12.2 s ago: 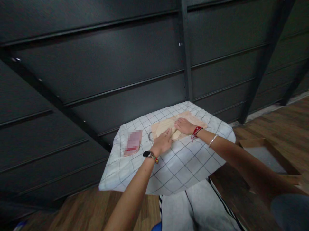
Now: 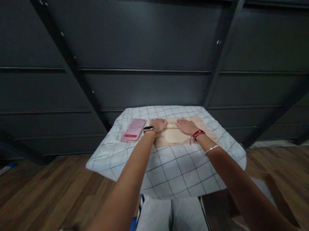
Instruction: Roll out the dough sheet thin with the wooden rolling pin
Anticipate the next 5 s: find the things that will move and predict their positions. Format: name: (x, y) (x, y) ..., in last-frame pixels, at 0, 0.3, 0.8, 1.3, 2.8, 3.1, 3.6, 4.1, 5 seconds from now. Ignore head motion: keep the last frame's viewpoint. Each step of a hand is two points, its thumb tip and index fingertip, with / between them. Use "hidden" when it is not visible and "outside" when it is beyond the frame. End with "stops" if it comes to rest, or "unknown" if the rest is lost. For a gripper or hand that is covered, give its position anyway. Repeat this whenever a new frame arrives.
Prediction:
left hand: (166, 122)/(163, 124) (166, 123)/(165, 125) (167, 116)/(164, 119) (167, 120)/(164, 122) (168, 120)/(166, 122) (166, 127)/(166, 125) (166, 132)/(167, 126) (166, 115)/(165, 118) (166, 135)/(169, 130)
right hand: (176, 123)/(177, 123) (177, 129)/(177, 126) (175, 116)/(175, 116) (176, 121)/(175, 121) (176, 120)/(175, 122) (178, 130)/(176, 127) (178, 136)/(177, 127) (176, 118)/(176, 118) (180, 136)/(178, 130)

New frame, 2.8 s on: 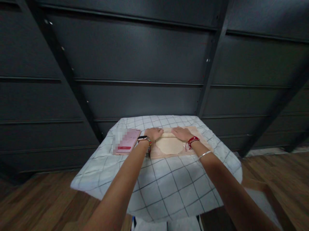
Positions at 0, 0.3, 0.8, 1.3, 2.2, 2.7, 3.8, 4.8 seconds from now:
wooden rolling pin: (168, 135) (168, 138) (168, 140) (168, 134) (169, 143) (167, 135) stops
left hand: (164, 131)/(162, 132) (162, 138)/(162, 135) (161, 144)/(163, 137) (162, 126)/(161, 128) (161, 147)/(165, 141) (163, 127)/(162, 129) (163, 132)/(162, 131) (165, 139)/(164, 134)
right hand: (171, 131)/(171, 132) (174, 140)/(172, 137) (174, 147)/(173, 138) (172, 128)/(172, 128) (176, 147)/(173, 141) unknown

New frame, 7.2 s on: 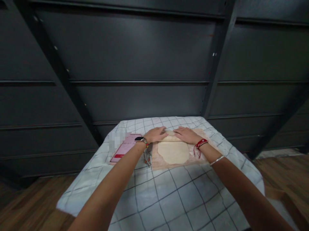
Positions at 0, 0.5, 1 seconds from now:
left hand: (168, 134)/(166, 130) (170, 145)/(168, 140) (167, 140)/(166, 136)
right hand: (175, 135)/(173, 134) (176, 143)/(174, 141) (174, 145)/(175, 138)

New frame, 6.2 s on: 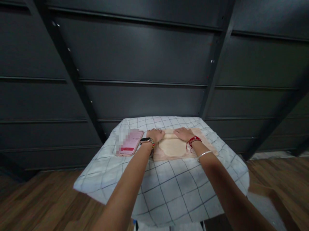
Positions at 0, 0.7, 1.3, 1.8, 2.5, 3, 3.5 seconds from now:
left hand: (163, 132)/(161, 135) (162, 126)/(161, 128) (163, 130)/(160, 132) (163, 132)/(160, 134) (161, 125)/(160, 127) (162, 129)/(160, 133) (167, 132)/(163, 133)
right hand: (174, 134)/(175, 130) (173, 124)/(174, 126) (174, 129)/(174, 131) (175, 131)/(175, 133) (174, 126)/(174, 128) (174, 129)/(174, 132) (174, 130)/(175, 131)

